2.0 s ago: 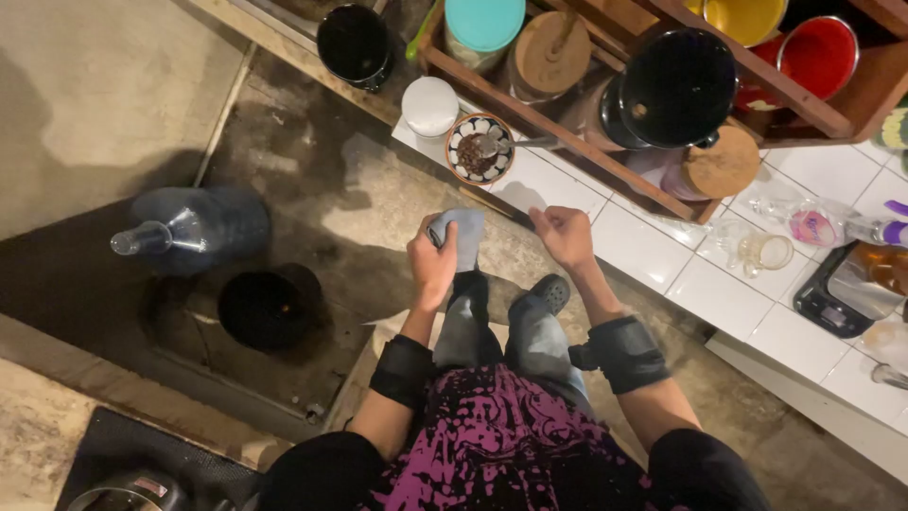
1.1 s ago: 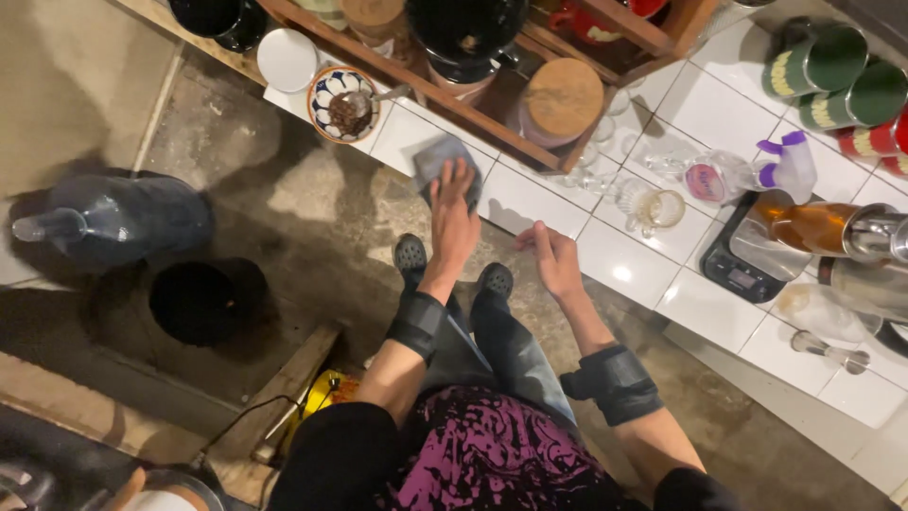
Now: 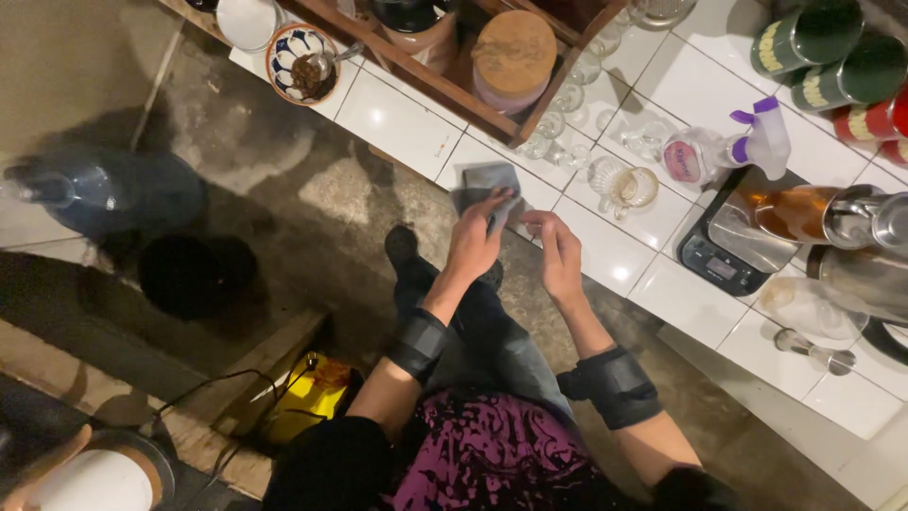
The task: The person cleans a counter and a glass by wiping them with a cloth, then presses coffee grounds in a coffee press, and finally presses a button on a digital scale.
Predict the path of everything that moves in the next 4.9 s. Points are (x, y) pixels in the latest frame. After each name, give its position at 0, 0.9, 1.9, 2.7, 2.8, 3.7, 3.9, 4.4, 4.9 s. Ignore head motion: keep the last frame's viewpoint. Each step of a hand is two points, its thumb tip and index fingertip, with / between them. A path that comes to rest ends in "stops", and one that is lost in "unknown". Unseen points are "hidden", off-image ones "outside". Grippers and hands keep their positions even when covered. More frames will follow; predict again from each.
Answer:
grey cloth: (485, 187) (563, 282) (687, 342) (741, 341) (738, 339) outside outside outside (758, 296)
clear drinking glass: (809, 309) (809, 309) (809, 309) (819, 278) (817, 275) (829, 324) (857, 322) (772, 287) (679, 248)
left hand: (503, 214)/(510, 192) (565, 256)/(559, 257) (679, 408)/(712, 302) (745, 349)/(714, 317) (741, 334)/(700, 306) outside outside outside (823, 276)/(836, 211)
right hand: (548, 222)/(526, 220) (582, 286)/(584, 275) (702, 339)/(690, 321) (850, 334)/(859, 324) (858, 332)/(850, 325) outside outside outside (857, 281)/(817, 338)

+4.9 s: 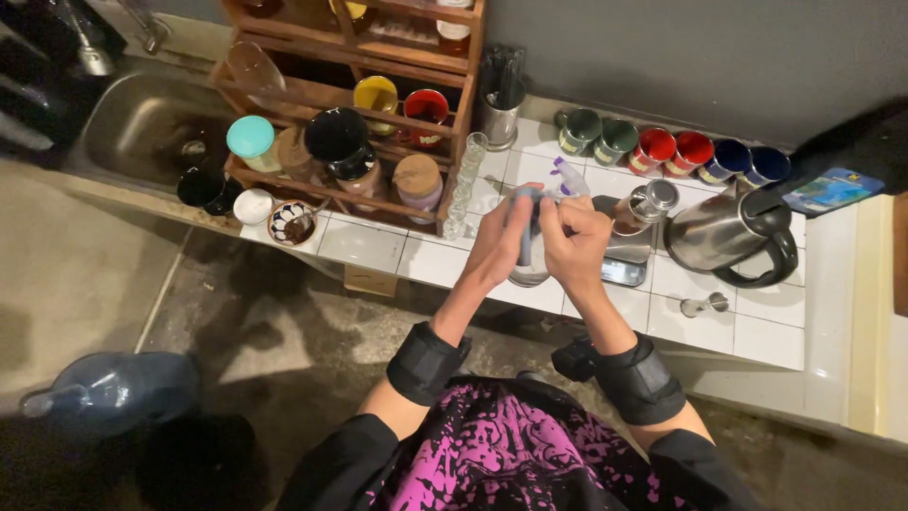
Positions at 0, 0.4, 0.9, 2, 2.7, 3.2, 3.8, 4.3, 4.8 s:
grey cloth: (526, 227) (497, 229) (480, 219) (640, 251) (643, 255) (676, 253) (627, 254) (673, 272) (619, 264)
clear drinking glass: (532, 255) (522, 221) (483, 253) (647, 239) (696, 281) (688, 291) (679, 302) (702, 264) (693, 267)
left hand: (523, 199)/(540, 188) (509, 242)/(487, 191) (479, 201)/(483, 181) (660, 266)/(627, 214) (673, 252)/(652, 228) (695, 261)/(670, 218) (641, 223)/(642, 222) (686, 273)/(669, 227) (631, 241)/(645, 240)
right hand: (545, 202)/(555, 234) (552, 171)/(561, 210) (509, 193)/(523, 231) (665, 203)/(673, 239) (705, 220)/(696, 255) (683, 228)/(681, 257) (687, 253)/(705, 280) (730, 220)/(731, 262) (741, 210)/(721, 246)

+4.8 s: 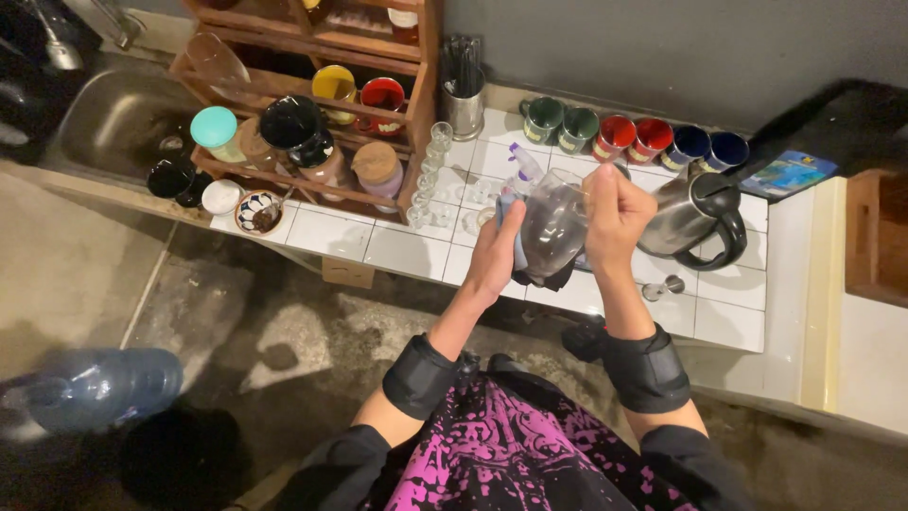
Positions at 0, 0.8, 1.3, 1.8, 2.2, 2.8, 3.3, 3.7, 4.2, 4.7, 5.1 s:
grey cloth: (512, 231) (545, 210) (515, 219) (519, 215) (540, 208) (531, 213) (534, 227) (517, 228) (524, 217) (535, 218) (512, 233)
clear drinking glass: (553, 224) (547, 234) (542, 240) (537, 238) (560, 213) (530, 249) (567, 219) (559, 216) (531, 243) (563, 216) (545, 235)
left hand: (517, 207)/(540, 208) (561, 223)/(535, 171) (522, 193)/(554, 207) (521, 188)/(537, 198) (560, 231)/(534, 183) (539, 182)/(550, 195) (539, 218)/(535, 188) (528, 210)/(541, 211) (531, 185)/(542, 197) (553, 223)/(531, 180) (518, 204)/(550, 207)
right hand: (606, 170)/(594, 207) (581, 183)/(567, 226) (610, 191)/(594, 239) (550, 184)/(558, 220) (582, 177)/(575, 216) (560, 198)/(568, 232) (608, 176)/(601, 220) (609, 171)/(599, 211) (554, 200)/(558, 232) (601, 174)/(580, 220) (606, 185)/(595, 235)

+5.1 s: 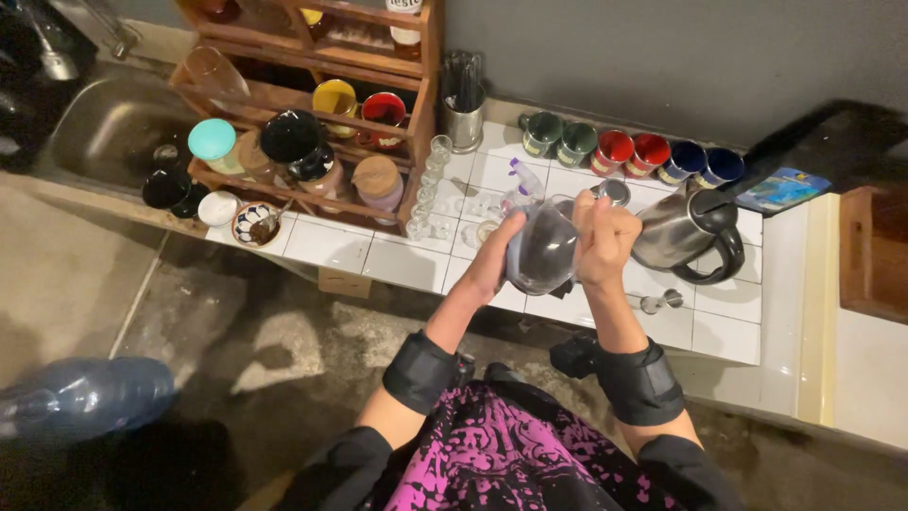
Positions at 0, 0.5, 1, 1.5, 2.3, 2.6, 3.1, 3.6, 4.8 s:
grey cloth: (512, 244) (520, 226) (549, 219) (519, 235) (528, 229) (527, 217) (523, 219) (530, 242) (285, 282)
clear drinking glass: (545, 247) (550, 231) (569, 221) (551, 227) (549, 246) (554, 223) (556, 223) (575, 229) (329, 250)
left hand: (518, 215)/(550, 218) (539, 219)/(533, 197) (575, 230)/(537, 180) (516, 205)/(543, 229) (541, 211)/(549, 212) (543, 218)/(518, 189) (516, 197)/(533, 203) (523, 210)/(531, 237) (267, 256)/(280, 269)
right hand: (606, 198)/(595, 247) (591, 181)/(582, 228) (605, 185)/(585, 230) (596, 202)/(584, 233) (596, 200)/(580, 237) (560, 203)/(566, 182) (552, 219)/(579, 226) (558, 250)/(596, 189) (322, 268)/(334, 227)

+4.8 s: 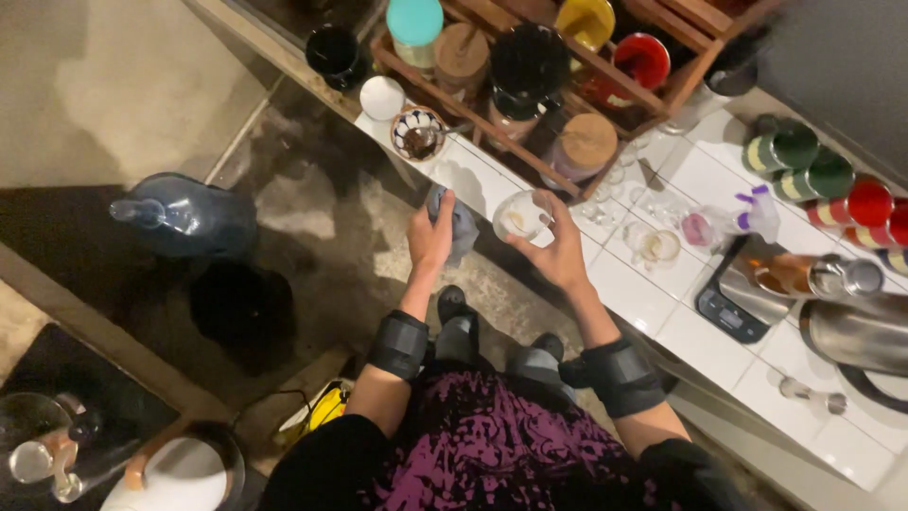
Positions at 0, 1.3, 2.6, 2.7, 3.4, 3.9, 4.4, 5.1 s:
grey cloth: (455, 227) (415, 193) (450, 157) (456, 156) (447, 141) (405, 181) (412, 191) (415, 193)
clear drinking glass: (524, 219) (469, 151) (489, 172) (493, 171) (489, 166) (472, 151) (469, 149) (477, 133)
left hand: (449, 194)/(450, 206) (409, 170)/(413, 178) (459, 155)/(462, 132) (464, 150)/(465, 126) (453, 134)/(450, 109) (401, 153)/(382, 132) (408, 161)/(398, 136) (420, 164)/(405, 160)
right hand: (509, 238)/(538, 191) (450, 162)/(486, 130) (475, 184)/(508, 147) (476, 183)/(511, 149) (472, 177)/(507, 142) (453, 162)/(489, 130) (450, 158)/(488, 133) (465, 170)/(497, 146)

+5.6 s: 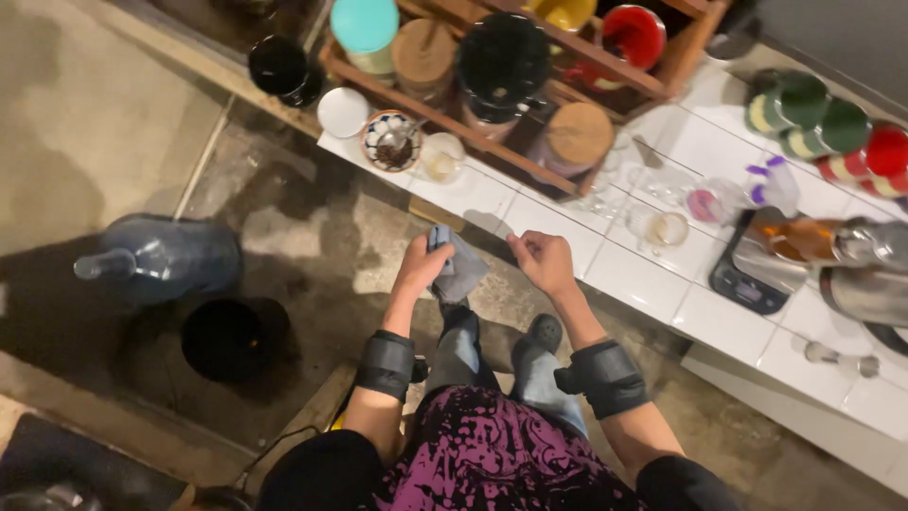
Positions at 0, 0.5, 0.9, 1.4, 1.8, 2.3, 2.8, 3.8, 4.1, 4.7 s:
grey cloth: (457, 265) (600, 297) (708, 333) (770, 367) (780, 365) (821, 408) (709, 369) (635, 298) (658, 276) (709, 327)
steel jigger: (841, 359) (841, 359) (841, 359) (837, 362) (851, 375) (818, 360) (751, 325) (685, 248) (703, 255) (738, 269)
left hand: (449, 247)/(448, 239) (590, 280)/(582, 284) (702, 318)/(693, 314) (765, 349)/(759, 343) (778, 353)/(766, 345) (881, 402)/(846, 375) (759, 368)/(737, 347) (680, 264)/(662, 276) (688, 297)/(670, 263) (767, 296)/(732, 308)
right hand: (513, 238)/(519, 252) (675, 299)/(676, 313) (822, 360)/(825, 349) (875, 387)/(897, 371) outside outside (845, 342)/(844, 350) (758, 247)/(726, 265) (732, 206)/(715, 233) (835, 274)/(795, 293)

